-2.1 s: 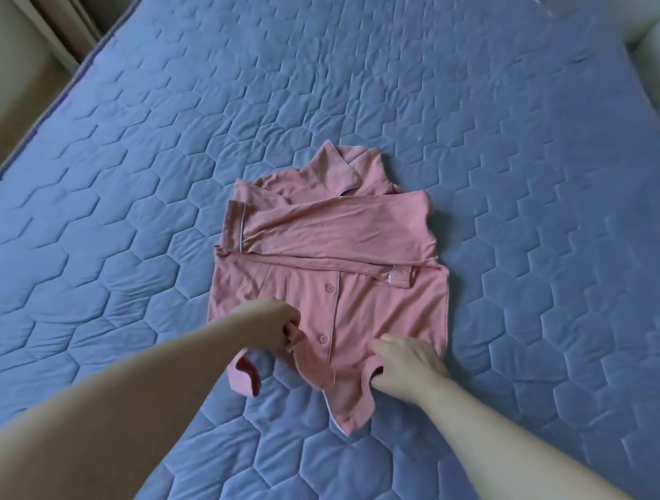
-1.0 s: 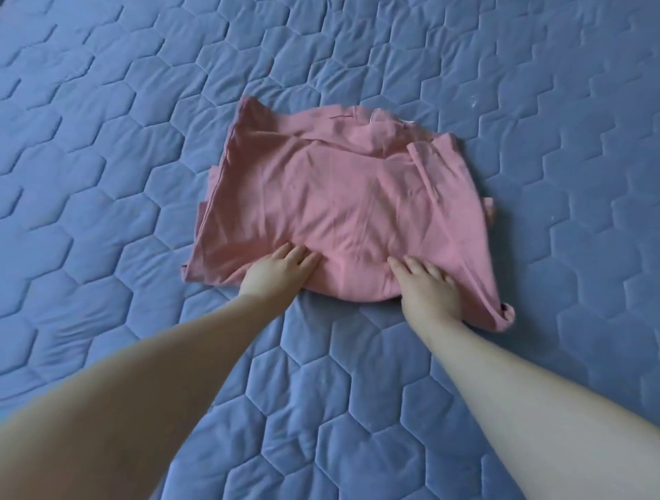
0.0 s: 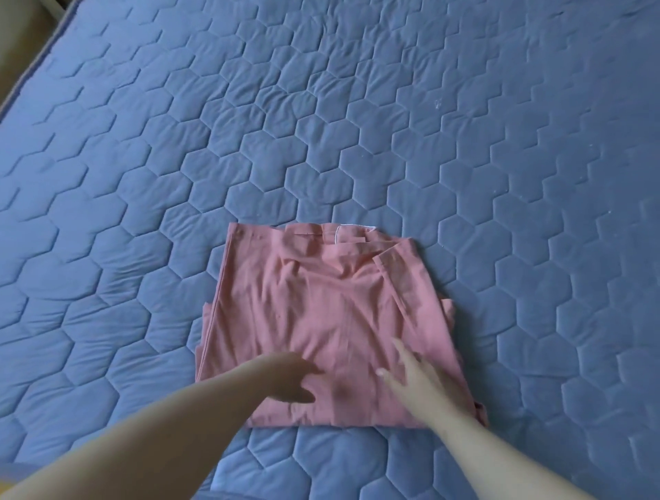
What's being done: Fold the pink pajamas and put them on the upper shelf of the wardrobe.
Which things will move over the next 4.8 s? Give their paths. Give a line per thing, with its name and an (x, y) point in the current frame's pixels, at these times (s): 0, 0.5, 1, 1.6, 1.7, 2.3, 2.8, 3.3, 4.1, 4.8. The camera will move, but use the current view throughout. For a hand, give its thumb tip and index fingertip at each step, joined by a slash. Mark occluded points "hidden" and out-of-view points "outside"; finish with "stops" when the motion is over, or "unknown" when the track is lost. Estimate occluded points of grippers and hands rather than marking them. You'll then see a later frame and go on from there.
pink pajamas: (330, 325) (342, 330) (349, 326) (345, 330) (343, 332) (346, 335) (433, 230) (367, 322) (372, 302) (372, 320)
left hand: (313, 390)/(322, 360) (336, 313)/(335, 301) (364, 309)/(372, 276) (347, 273)/(347, 221) (343, 276)/(350, 224) (351, 267)/(353, 262) (377, 134)/(376, 129) (278, 355)/(266, 344) (275, 275)/(281, 267) (321, 312)/(307, 308)
right hand: (380, 364)/(393, 329) (454, 290)/(450, 291) (469, 377)/(477, 386) (373, 392)/(370, 407) (349, 393)/(350, 400) (353, 390)/(356, 386) (555, 275)/(550, 265) (432, 392)/(433, 394) (451, 312)/(463, 302) (421, 336)/(430, 344)

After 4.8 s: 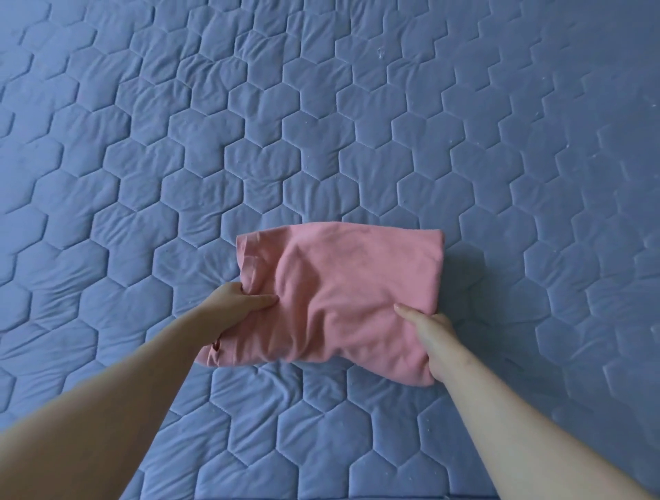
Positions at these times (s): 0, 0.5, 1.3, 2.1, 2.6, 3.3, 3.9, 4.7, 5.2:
pink pajamas: (338, 297) (427, 388) hidden hidden hidden hidden hidden hidden hidden
left hand: (279, 298)/(266, 296) (361, 338)/(335, 307) unknown
right hand: (390, 305)/(402, 311) (538, 434)/(542, 423) unknown

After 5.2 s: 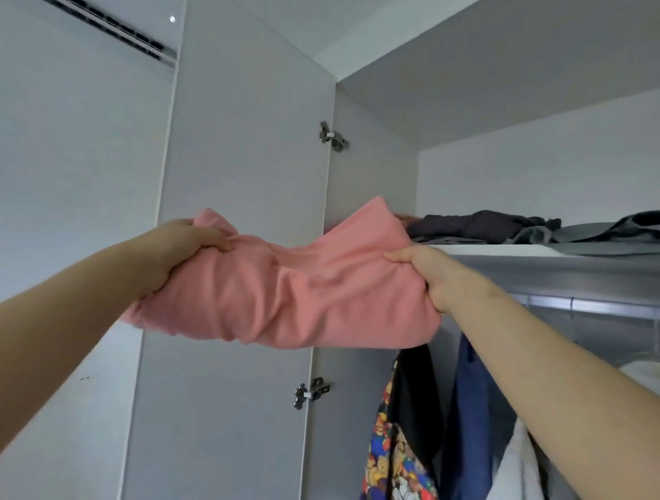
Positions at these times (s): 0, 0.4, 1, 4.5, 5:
pink pajamas: (294, 289) (382, 225) (518, 193) hidden hidden
left hand: (237, 247)/(242, 237) (332, 200)/(336, 194) (460, 181)/(466, 181) unknown
right hand: (379, 257)/(378, 256) (457, 198)/(454, 199) (615, 128)/(618, 115) unknown

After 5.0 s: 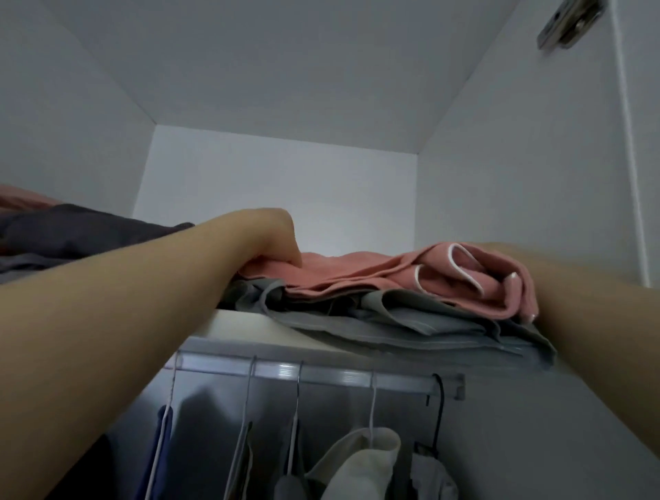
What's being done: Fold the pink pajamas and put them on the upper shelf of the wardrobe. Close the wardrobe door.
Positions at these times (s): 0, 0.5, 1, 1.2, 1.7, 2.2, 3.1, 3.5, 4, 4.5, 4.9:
pink pajamas: hidden (429, 275) (375, 283) (377, 283) (384, 293) (350, 301) stops
folded gray garment: (402, 325) (412, 316) (404, 298) (394, 300) (382, 308) (395, 315) stops

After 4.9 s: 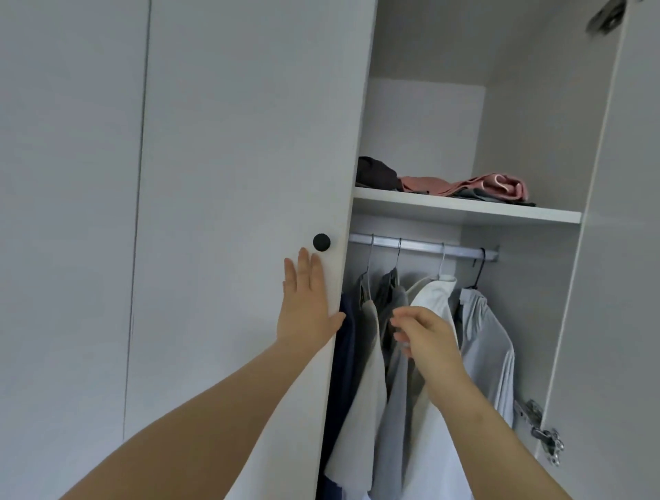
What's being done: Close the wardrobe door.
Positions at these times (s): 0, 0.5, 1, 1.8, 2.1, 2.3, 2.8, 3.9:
white right wardrobe door: (619, 289) (619, 289) (619, 289) outside outside (619, 264) (503, 234) (484, 239)
left hand: (345, 305)/(307, 250) (364, 298)/(346, 249) outside/(655, 293) outside (527, 256)/(548, 244) (441, 242)/(452, 227) (320, 243)/(309, 215) (350, 282)/(308, 236)
right hand: (398, 314)/(389, 313) (434, 313)/(424, 310) outside outside outside (644, 306)/(606, 286) (395, 252)/(380, 254) (369, 242)/(365, 243)

